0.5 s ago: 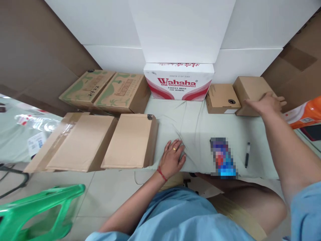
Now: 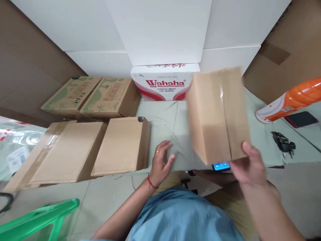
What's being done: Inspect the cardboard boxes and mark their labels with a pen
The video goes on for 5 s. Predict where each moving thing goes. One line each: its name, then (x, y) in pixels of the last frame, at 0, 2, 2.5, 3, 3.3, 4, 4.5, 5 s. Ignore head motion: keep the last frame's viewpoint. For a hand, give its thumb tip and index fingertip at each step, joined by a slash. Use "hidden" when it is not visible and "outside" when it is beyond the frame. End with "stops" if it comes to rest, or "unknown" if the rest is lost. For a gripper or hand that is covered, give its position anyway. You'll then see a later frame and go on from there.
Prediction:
plain taped cardboard box with a black-marked corner: (218, 115) (176, 159) (195, 158) (210, 164) (205, 169) (193, 155) (202, 152) (186, 159)
right hand: (241, 139)/(230, 131) (199, 166)/(208, 144) (211, 159)/(208, 153) (229, 162)/(221, 159) (222, 168)/(211, 161) (222, 173)/(218, 151) (218, 165)/(221, 151) (207, 183)/(203, 187)

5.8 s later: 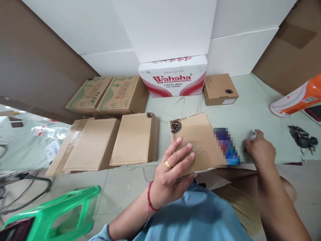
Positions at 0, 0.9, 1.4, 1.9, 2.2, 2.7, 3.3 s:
black and clear pen: hidden (189, 99) (204, 114) (205, 113) (196, 117) (201, 113) (204, 114)
left hand: (195, 175)/(197, 155) (191, 176)/(192, 150) stops

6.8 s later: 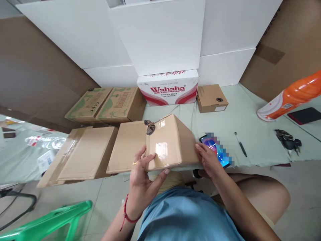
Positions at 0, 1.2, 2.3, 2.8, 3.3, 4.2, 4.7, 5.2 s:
plain taped cardboard box with a black-marked corner: (172, 143) (246, 92) stops
small brown box with a round black mark and white label: (212, 98) (212, 98) (177, 135) (173, 135) (179, 146) (179, 151) (182, 148) (189, 144)
left hand: (163, 168)/(152, 157) (171, 172)/(174, 169) (158, 163)/(159, 155) (168, 168)/(167, 153) (165, 159)/(164, 160) (167, 169)/(161, 153) (153, 162)/(161, 156) (158, 160)/(167, 147)

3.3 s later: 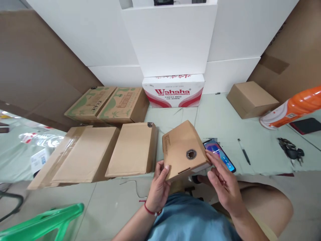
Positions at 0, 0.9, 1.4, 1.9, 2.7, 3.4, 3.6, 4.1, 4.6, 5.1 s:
small brown box with a round black mark and white label: (185, 151) (185, 156) (189, 153) (196, 149) (187, 153) (196, 157) (186, 154) (191, 160) (182, 157) (182, 147)
left hand: (168, 164)/(166, 164) (170, 175)/(164, 157) (157, 167)/(164, 160) (164, 165)/(172, 151) (175, 161)/(172, 140) (183, 165)/(172, 145) (172, 164)/(170, 152) (154, 162)/(166, 160) (175, 175)/(176, 167) (183, 168)/(186, 160)
right hand: (208, 173)/(206, 154) (220, 177)/(214, 165) (216, 171)/(214, 154) (211, 151)/(211, 141) (210, 157)/(205, 153) (213, 174)/(215, 158) (214, 177)/(215, 162) (227, 153)/(214, 149) (229, 154)/(226, 151) (244, 149)/(247, 151)

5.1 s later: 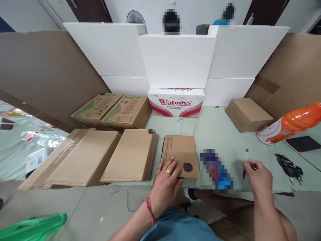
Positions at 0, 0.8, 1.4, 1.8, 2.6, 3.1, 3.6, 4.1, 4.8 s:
small brown box with a round black mark and white label: (180, 156) (178, 149) (178, 148) (178, 148) (178, 148) stops
black and clear pen: (246, 165) (196, 156) (200, 160) (199, 161) (208, 163) (221, 162) (247, 164) stops
black smartphone with a colorful screen: (217, 170) (217, 170) (217, 170) (217, 170) (217, 170) (217, 170) (218, 169) (214, 169) (193, 168)
left hand: (180, 179)/(183, 170) (187, 175)/(187, 165) (187, 174)/(188, 165) (188, 174)/(188, 165) (188, 174)/(186, 166) (187, 173)/(187, 165) (187, 172)/(186, 165) (187, 171)/(187, 164) (183, 170)/(186, 162)
right hand: (242, 162)/(245, 164) (199, 157)/(198, 158) (196, 160)/(195, 164) (194, 160)/(193, 162) (202, 161)/(201, 164) (216, 158)/(214, 154) (222, 169)/(231, 162) (209, 175)/(222, 168) (186, 179)/(201, 167)

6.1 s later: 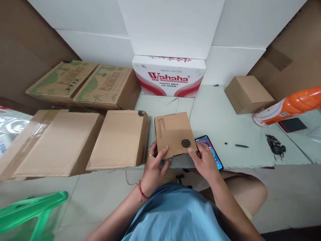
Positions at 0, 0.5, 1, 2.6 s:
small brown box with a round black mark and white label: (175, 135) (200, 122) (220, 97) (215, 94)
left hand: (166, 157)/(167, 148) (175, 155)/(177, 146) (173, 154)/(176, 151) (97, 171)/(93, 158)
right hand: (190, 148)/(190, 144) (215, 135)/(221, 135) (243, 99)/(241, 101) (154, 148)/(153, 142)

